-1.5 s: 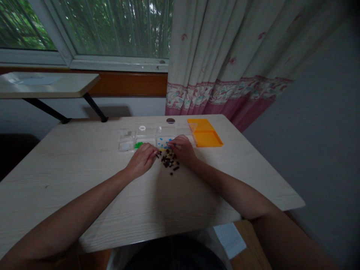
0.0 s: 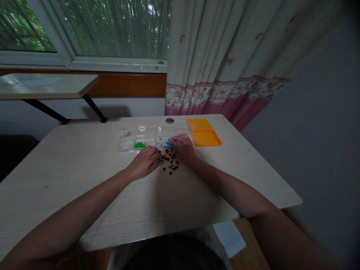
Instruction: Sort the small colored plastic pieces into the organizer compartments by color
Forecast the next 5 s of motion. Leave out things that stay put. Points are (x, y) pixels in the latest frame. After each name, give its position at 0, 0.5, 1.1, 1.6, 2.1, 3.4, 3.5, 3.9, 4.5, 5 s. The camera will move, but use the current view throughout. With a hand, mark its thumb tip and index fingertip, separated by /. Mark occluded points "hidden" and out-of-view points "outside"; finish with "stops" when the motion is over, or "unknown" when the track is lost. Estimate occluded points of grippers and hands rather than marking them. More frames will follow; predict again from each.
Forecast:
left hand: (161, 163)/(161, 162) (161, 163)/(152, 158) (157, 158)/(153, 159) (157, 151)/(154, 157) (158, 151)/(158, 156) (157, 152)/(160, 155) stops
right hand: (171, 140)/(169, 140) (167, 145)/(166, 145) (167, 145)/(166, 145) (160, 157)/(158, 152) (163, 153)/(160, 151) (176, 150)/(169, 145) stops

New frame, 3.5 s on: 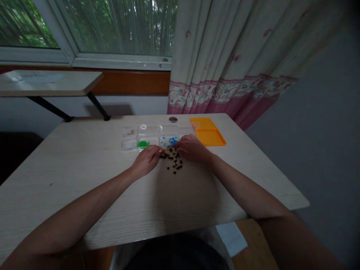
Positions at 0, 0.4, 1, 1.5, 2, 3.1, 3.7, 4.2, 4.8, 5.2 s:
left hand: (161, 151)/(163, 155) (161, 153)/(164, 155) (162, 153)/(164, 156) (162, 153)/(164, 156) (161, 153)/(164, 156) (159, 150)/(161, 152) (165, 159)/(165, 151) (165, 161)/(160, 153) (167, 160)/(163, 155) (163, 163)/(151, 155)
right hand: (180, 150)/(173, 146) (179, 150)/(173, 146) (178, 151)/(171, 147) (178, 149)/(172, 145) (179, 149)/(180, 149) (180, 140)/(178, 139) (178, 152)/(171, 148) (175, 155)/(167, 153) (173, 154)/(167, 152) (173, 153)/(167, 149)

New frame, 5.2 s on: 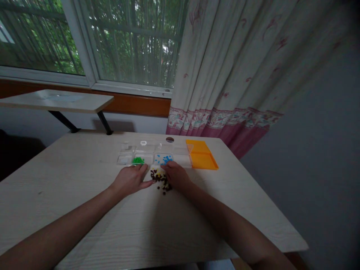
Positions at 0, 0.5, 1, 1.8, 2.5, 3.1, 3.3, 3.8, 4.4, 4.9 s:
left hand: (154, 181)/(145, 172) (156, 179)/(148, 170) (159, 180)/(153, 172) (145, 172)/(149, 170) (146, 173)/(151, 170) (145, 173)/(151, 168) (145, 173)/(151, 167) (146, 174)/(151, 168) (151, 175)/(155, 171) (154, 182)/(157, 177)
right hand: (166, 172)/(161, 167) (165, 174)/(157, 168) (162, 176)/(154, 170) (162, 175)/(155, 170) (164, 173)/(157, 170) (163, 170)/(160, 171) (164, 169)/(161, 169) (169, 170)/(167, 171) (165, 177)/(162, 176) (165, 176)/(163, 176)

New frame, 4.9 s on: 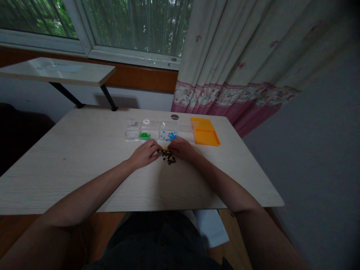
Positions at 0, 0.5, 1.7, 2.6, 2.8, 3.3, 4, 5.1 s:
left hand: (160, 155)/(162, 151) (160, 154)/(162, 151) (161, 155)/(163, 153) (160, 151)/(163, 149) (155, 146)/(160, 144) (156, 146)/(159, 144) (151, 141)/(150, 142) (130, 131)/(128, 131)
right hand: (169, 150)/(168, 150) (171, 145)/(171, 146) (185, 134)/(185, 135) (186, 134)/(184, 135) (183, 135)/(182, 135) (182, 136)/(180, 136) (187, 135)/(187, 136) (190, 135)/(189, 135)

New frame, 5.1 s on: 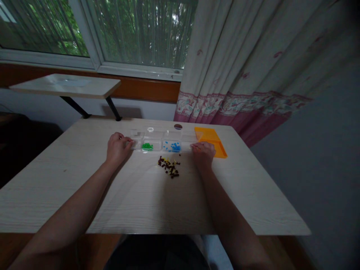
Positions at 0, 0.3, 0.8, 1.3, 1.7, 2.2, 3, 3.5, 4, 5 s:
left hand: (132, 141)/(131, 141) (140, 145)/(140, 145) (157, 158)/(158, 158) (158, 163)/(158, 162) (159, 164)/(159, 163) (160, 164)/(157, 163) (144, 146)/(143, 146) (134, 141)/(134, 141) (134, 141)/(132, 141) (132, 141)/(130, 141)
right hand: (194, 145)/(193, 146) (192, 144)/(191, 145) (170, 157)/(170, 157) (164, 162)/(162, 162) (164, 163)/(163, 162) (165, 163)/(163, 163) (177, 150)/(177, 150) (191, 144)/(190, 145) (197, 145)/(195, 146) (196, 145)/(195, 146)

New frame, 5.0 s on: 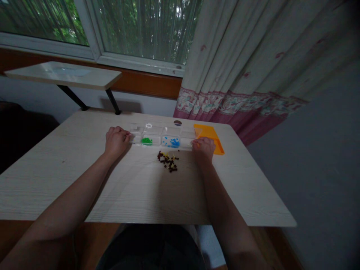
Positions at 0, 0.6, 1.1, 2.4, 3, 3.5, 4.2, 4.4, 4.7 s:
left hand: (131, 135)/(129, 135) (148, 144)/(149, 143) (159, 152)/(162, 150) (158, 154)/(161, 153) (158, 155)/(161, 154) (160, 157)/(161, 155) (160, 156)/(159, 155) (161, 155)/(159, 154) (160, 153)/(158, 152)
right hand: (195, 142)/(193, 142) (188, 142)/(187, 143) (175, 149)/(174, 150) (170, 156)/(169, 155) (172, 155)/(170, 156) (171, 155)/(170, 155) (170, 156)/(170, 155) (170, 155)/(169, 155) (172, 152)/(171, 153)

